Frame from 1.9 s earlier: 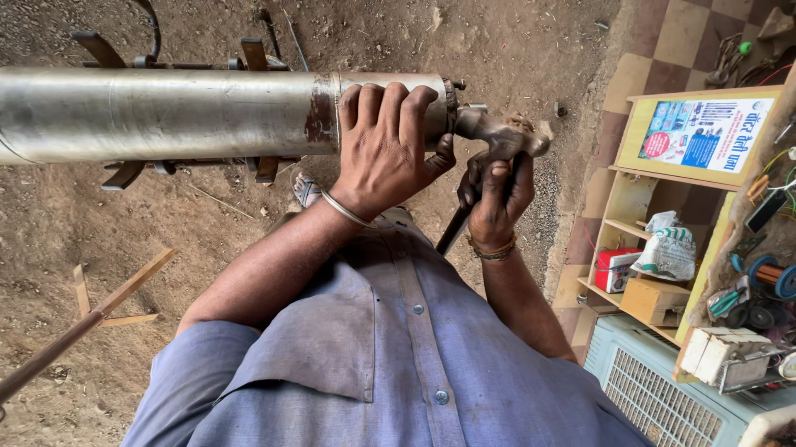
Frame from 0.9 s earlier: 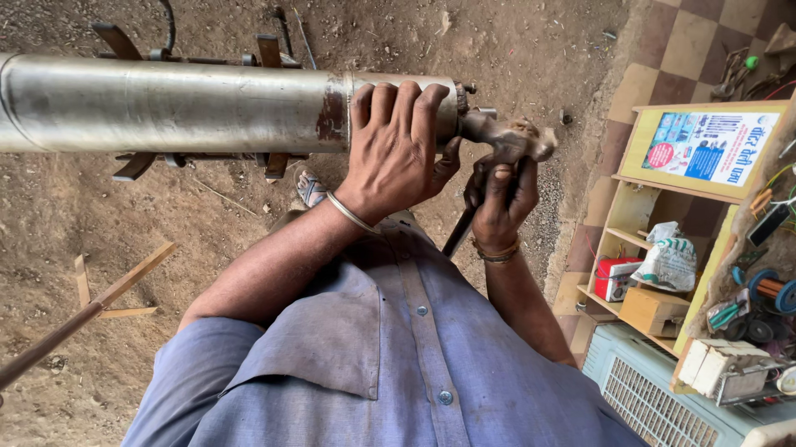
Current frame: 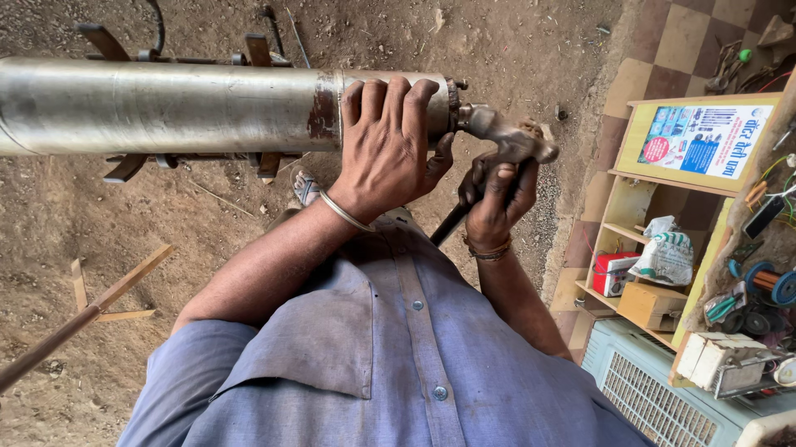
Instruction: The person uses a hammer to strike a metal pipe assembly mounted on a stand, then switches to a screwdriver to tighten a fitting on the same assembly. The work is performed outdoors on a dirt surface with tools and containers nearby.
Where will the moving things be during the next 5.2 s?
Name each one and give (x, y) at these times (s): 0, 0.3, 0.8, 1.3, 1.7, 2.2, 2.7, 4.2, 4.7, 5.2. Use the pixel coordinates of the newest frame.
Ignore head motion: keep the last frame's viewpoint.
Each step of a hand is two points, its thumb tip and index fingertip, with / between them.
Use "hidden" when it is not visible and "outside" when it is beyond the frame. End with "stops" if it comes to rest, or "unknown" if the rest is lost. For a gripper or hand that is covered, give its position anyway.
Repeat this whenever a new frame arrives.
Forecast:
ball-peen hammer: (511, 149) (510, 145) (501, 139) (499, 138) (500, 140) (523, 174) (524, 189) (518, 182) (503, 195) (526, 180)
steel cylindrical pump motor with cable: (218, 109) (210, 103) (204, 98) (202, 97) (204, 104) (221, 129) (233, 122) (495, 109) stops
left hand: (444, 135)/(421, 78) (446, 132)/(422, 75) (445, 129)/(420, 70) (445, 128)/(420, 70) (444, 132)/(419, 74) (445, 144)/(418, 86) (420, 139)/(386, 84) (488, 159)/(491, 139) (474, 172)/(480, 152) (430, 180)/(437, 104)
right hand: (502, 167)/(500, 141) (502, 166)/(500, 140) (501, 161)/(501, 135) (500, 162)/(498, 136) (497, 161)/(495, 135) (522, 188)/(519, 173) (521, 198)/(526, 182) (510, 181)/(515, 164) (507, 194)/(507, 172) (506, 180)/(514, 167)

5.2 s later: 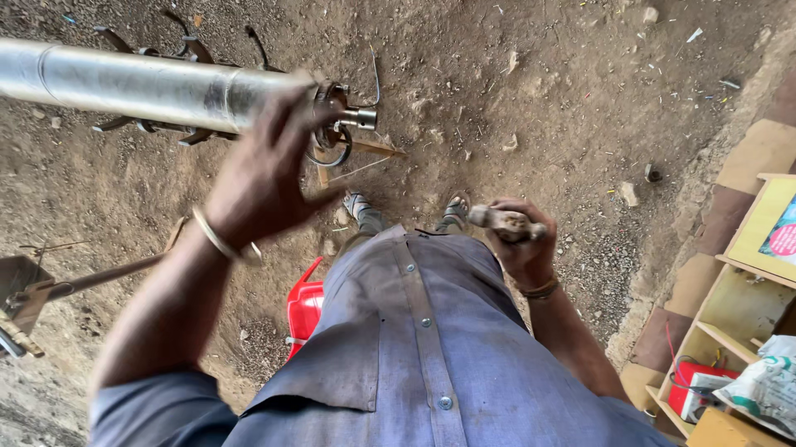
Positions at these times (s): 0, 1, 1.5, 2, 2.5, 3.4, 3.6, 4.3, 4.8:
ball-peen hammer: (507, 225) (530, 265) (527, 259) (520, 259) (533, 239) (447, 105) (423, 103) (376, 146) (370, 160)
steel cylindrical pump motor with cable: (162, 89) (170, 100) (162, 103) (180, 108) (114, 94) (97, 69) (86, 62) outside outside
left hand: (347, 192)/(331, 111) (329, 137)/(302, 89) (316, 155)/(302, 89) (311, 152)/(305, 93) (301, 145)/(289, 129) (310, 129)/(306, 97) (306, 131)/(303, 108) (321, 162)/(308, 116) (334, 187)/(314, 123)
right hand: (484, 220)/(495, 207) (507, 260)/(521, 252) (503, 254)/(518, 241) (493, 256)/(510, 243) (499, 239)/(522, 223) (408, 127)/(420, 105) (387, 124)/(411, 96) (339, 144)/(384, 131) (340, 152)/(384, 145)

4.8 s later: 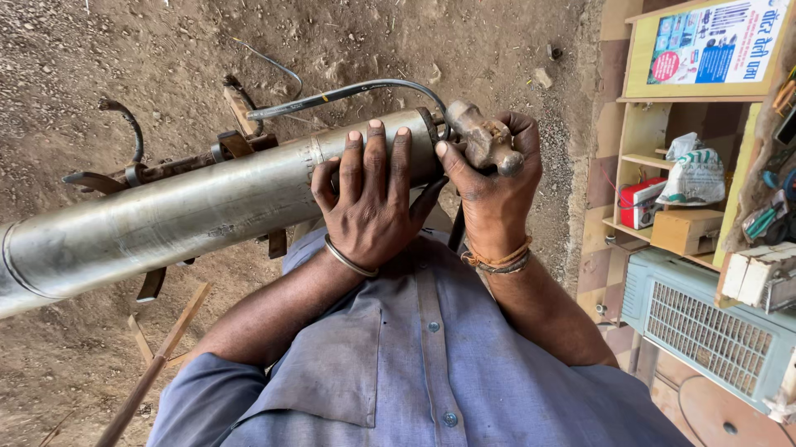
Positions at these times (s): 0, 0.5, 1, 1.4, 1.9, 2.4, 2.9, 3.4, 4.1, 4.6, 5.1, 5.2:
ball-peen hammer: (483, 143) (478, 146) (491, 150) (514, 151) (514, 149) (505, 130) (503, 122) (509, 118) (502, 124) (505, 129) (497, 133) (489, 132)
left hand: (434, 183)/(400, 132) (436, 179)/(418, 127) (437, 168)/(436, 129) (437, 164)/(432, 133) (437, 159)/(433, 134) (440, 153)/(434, 115) (445, 144)/(398, 102) (443, 144)/(397, 105) (437, 144)/(395, 104) (436, 144)/(392, 105) stops
right hand: (443, 148)/(489, 123) (441, 144)/(482, 118) (460, 150)/(481, 114) (493, 164)/(515, 139) (520, 160)/(514, 122) (516, 140)/(511, 127) (514, 133)/(513, 104) (515, 134)/(526, 96) (500, 144)/(513, 107) (497, 148)/(515, 104) (490, 154)/(510, 113) (493, 156)/(513, 113)

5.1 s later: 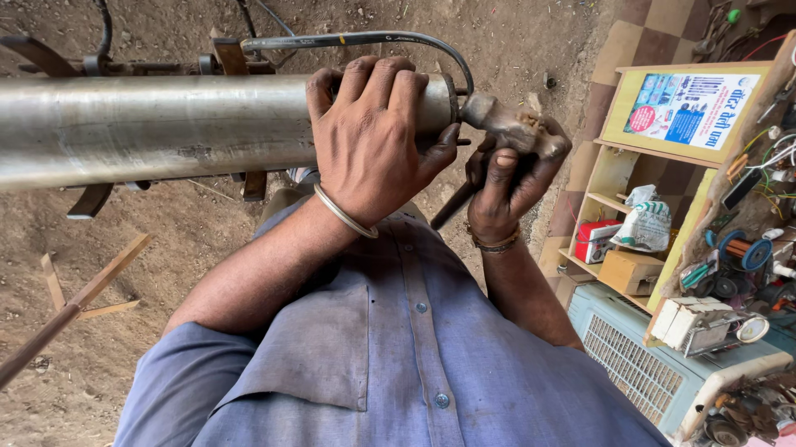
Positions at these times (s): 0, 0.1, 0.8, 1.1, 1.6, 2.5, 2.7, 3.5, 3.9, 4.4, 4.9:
ball-peen hammer: (515, 135) (508, 133) (503, 134) (513, 137) (504, 135) (523, 187) (554, 177) (516, 175) (509, 157) (511, 168) (514, 160)
steel cylindrical pump motor with cable: (189, 128) (189, 127) (192, 129) (189, 129) (191, 126) (194, 127) (198, 128) (181, 111) (160, 112) (162, 118) (168, 112)
left hand: (450, 132)/(418, 82) (449, 131)/(416, 81) (446, 140)/(413, 81) (448, 135)/(413, 81) (447, 137)/(413, 83) (447, 151)/(416, 75) (440, 156)/(411, 69) (388, 196)/(442, 79) (369, 187)/(409, 85) (379, 191)/(403, 91) (381, 185)/(445, 82)
right hand: (506, 155)/(529, 119) (509, 157)/(533, 120) (498, 153)/(523, 117) (503, 156)/(525, 124) (495, 158)/(514, 124) (551, 170)/(521, 164) (568, 179)/(551, 169) (513, 197)/(521, 161) (499, 178)/(525, 145) (505, 191)/(538, 160) (504, 185)/(534, 156)

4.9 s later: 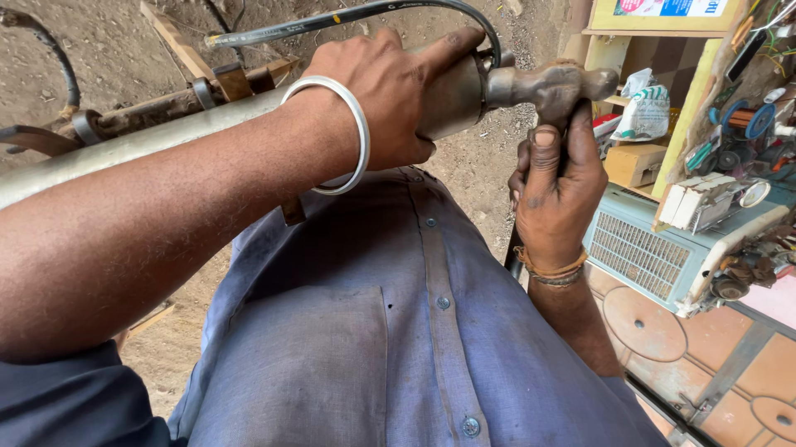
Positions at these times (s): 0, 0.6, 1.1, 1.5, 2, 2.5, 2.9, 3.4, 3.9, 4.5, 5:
ball-peen hammer: (555, 97) (576, 89) (573, 91) (563, 91) (559, 99) (554, 96) (552, 94) (549, 96) (534, 160) (451, 190) (433, 165)
steel cylindrical pump motor with cable: (187, 134) (187, 134) (181, 140) (180, 140) (188, 137) (183, 136) (177, 136) (184, 138) (188, 143) (355, 136) (377, 135)
left hand: (418, 153)/(467, 24) (420, 150)/(473, 28) (420, 151)/(474, 28) (422, 153)/(474, 29) (418, 156)/(472, 30) (416, 153)/(471, 27) (415, 152)/(470, 30) (414, 154)/(471, 27) (405, 171)/(448, 36) (402, 146)/(427, 33) (401, 149)/(424, 44)
right hand: (550, 127)/(574, 86) (552, 123)/(572, 82) (551, 124)/(575, 85) (546, 124)/(567, 84) (553, 126)/(564, 90) (545, 124)/(569, 82) (541, 123)/(569, 81) (534, 125)/(563, 86) (518, 174)/(523, 157) (444, 205)/(459, 185) (434, 188)/(423, 179)

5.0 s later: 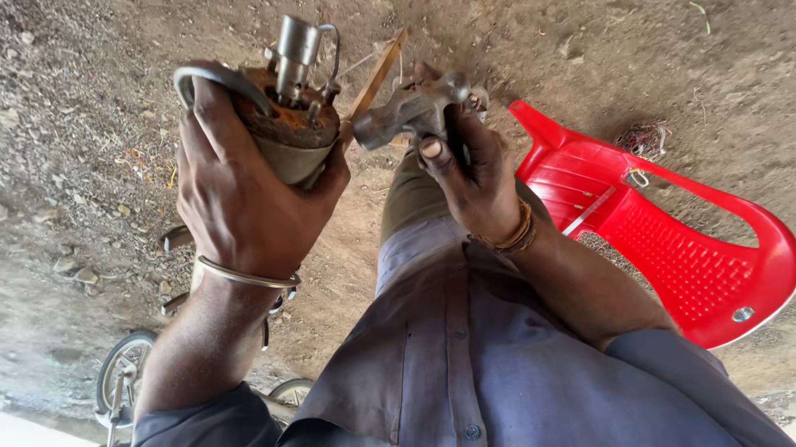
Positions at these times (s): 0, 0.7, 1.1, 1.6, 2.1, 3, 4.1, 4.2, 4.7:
ball-peen hammer: (418, 112) (421, 98) (406, 106) (404, 107) (409, 93) (378, 58) (374, 62) (379, 50) (391, 35)
steel cylindrical pump motor with cable: (255, 186) (270, 178) (263, 177) (264, 174) (267, 174) (249, 184) stops
left hand: (334, 148)/(201, 77) (336, 155)/(209, 83) (333, 154)/(209, 81) (335, 154)/(202, 82) (343, 155)/(207, 79) (341, 132)/(191, 69) stops
right hand: (426, 145)/(427, 131) (430, 135)/(424, 123) (422, 136)/(423, 124) (420, 133)/(426, 122) (419, 128)/(417, 109) (392, 90)/(391, 66) (390, 91)/(395, 65) (389, 88)/(393, 67) (396, 83)/(398, 52)

